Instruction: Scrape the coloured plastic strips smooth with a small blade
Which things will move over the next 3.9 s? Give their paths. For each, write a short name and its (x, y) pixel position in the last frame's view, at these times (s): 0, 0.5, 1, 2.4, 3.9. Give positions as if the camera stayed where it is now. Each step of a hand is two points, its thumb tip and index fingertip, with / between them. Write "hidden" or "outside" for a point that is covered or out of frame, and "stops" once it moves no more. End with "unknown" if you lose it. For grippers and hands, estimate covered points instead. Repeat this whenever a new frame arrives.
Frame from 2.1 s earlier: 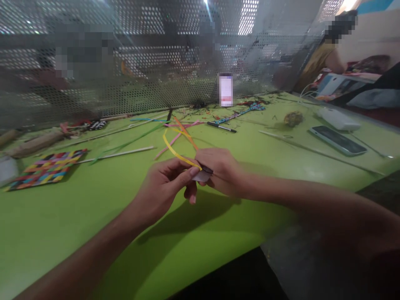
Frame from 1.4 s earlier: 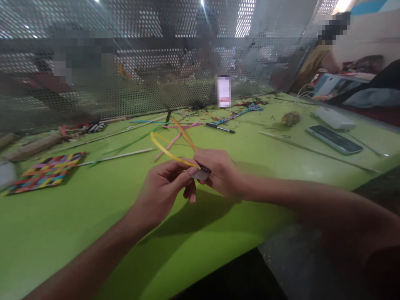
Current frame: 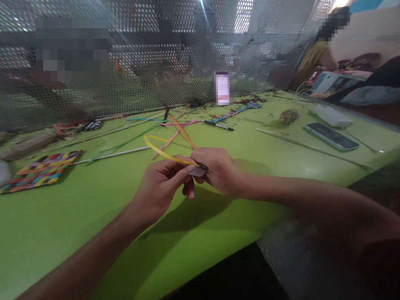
orange and black utility knife: (202, 167) (202, 167) (202, 167) (202, 167) (206, 153)
left hand: (198, 169)/(203, 172) (198, 169)/(201, 175) (199, 169)/(204, 174) (200, 170)/(206, 177) (196, 163)/(194, 176)
right hand: (194, 164)/(201, 177) (189, 167)/(196, 178) (190, 168)/(198, 180) (191, 170)/(197, 181) (188, 157)/(195, 162)

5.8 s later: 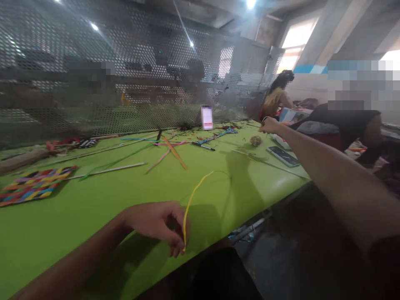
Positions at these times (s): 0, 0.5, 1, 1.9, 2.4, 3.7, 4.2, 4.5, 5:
yellow plastic strip: (193, 193) (174, 174) (149, 163) (149, 166) (148, 166) (148, 168) (149, 168) (148, 169) (144, 170)
orange and black utility knife: hidden (241, 102) (191, 175) (190, 180) (190, 181) (189, 182) (187, 182) (185, 181) (185, 179)
left hand: (184, 253)/(184, 259) (192, 187)/(190, 194) (186, 176)/(186, 179) (185, 180)/(187, 187) (186, 182)/(187, 189) (186, 182)/(187, 190) (189, 182)/(186, 192) (189, 182)/(187, 191) (186, 181)/(186, 187)

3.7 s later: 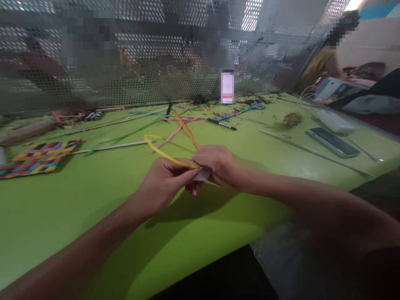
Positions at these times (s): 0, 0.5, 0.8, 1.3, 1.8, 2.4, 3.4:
yellow plastic strip: (154, 148) (154, 148) (153, 150) (149, 151) (151, 145) (171, 140) (181, 138)
orange and black utility knife: (207, 170) (204, 169) (201, 168) (201, 165) (209, 152) stops
left hand: (204, 171)/(205, 182) (208, 171)/(204, 184) (209, 171)/(205, 183) (203, 169)/(203, 177) (199, 164)/(196, 173) (191, 166)/(193, 175) (191, 170)/(189, 179)
right hand: (191, 168)/(200, 177) (192, 168)/(196, 178) (194, 166)/(199, 177) (199, 166)/(202, 170) (194, 161)/(196, 163) stops

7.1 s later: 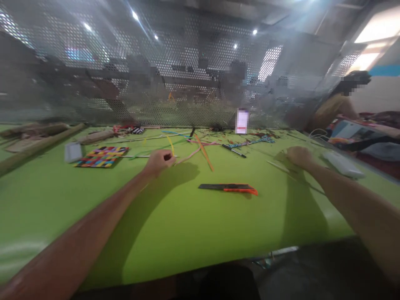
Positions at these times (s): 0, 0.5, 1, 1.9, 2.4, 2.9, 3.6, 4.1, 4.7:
brownish ball of shavings: hidden hidden (172, 156) hidden hidden (172, 160) (166, 157) stops
left hand: (174, 158)/(168, 162) (169, 163)/(164, 164) (173, 140)/(176, 150) (176, 144)/(177, 148) (180, 147)/(179, 151) unknown

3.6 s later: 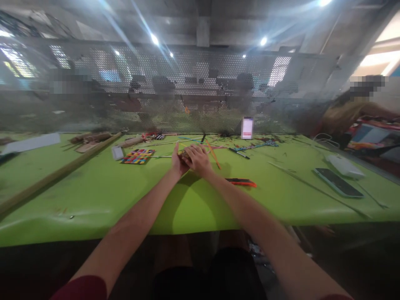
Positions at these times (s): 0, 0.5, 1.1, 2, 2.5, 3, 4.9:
left hand: (180, 143)/(191, 145) (182, 142)/(187, 148) (186, 147)/(189, 144) (190, 145)/(199, 145) (193, 149)/(197, 145) unknown
right hand: (183, 157)/(184, 148) (183, 158)/(181, 151) (186, 154)/(187, 144) (182, 156)/(184, 158) (183, 155)/(184, 158) (185, 155)/(185, 157) (185, 155)/(185, 155)

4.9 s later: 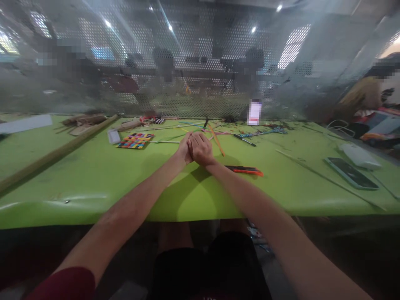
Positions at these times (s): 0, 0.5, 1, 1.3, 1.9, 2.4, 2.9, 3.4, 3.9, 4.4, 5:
right hand: (186, 140)/(187, 140) (186, 141)/(185, 139) (187, 140)/(187, 143) (185, 139)/(186, 140) (188, 141)/(188, 143) (189, 142)/(188, 145) (189, 143)/(187, 143) (188, 141)/(188, 143) (188, 142)/(188, 144) (186, 141)/(186, 142) (185, 138)/(183, 130)

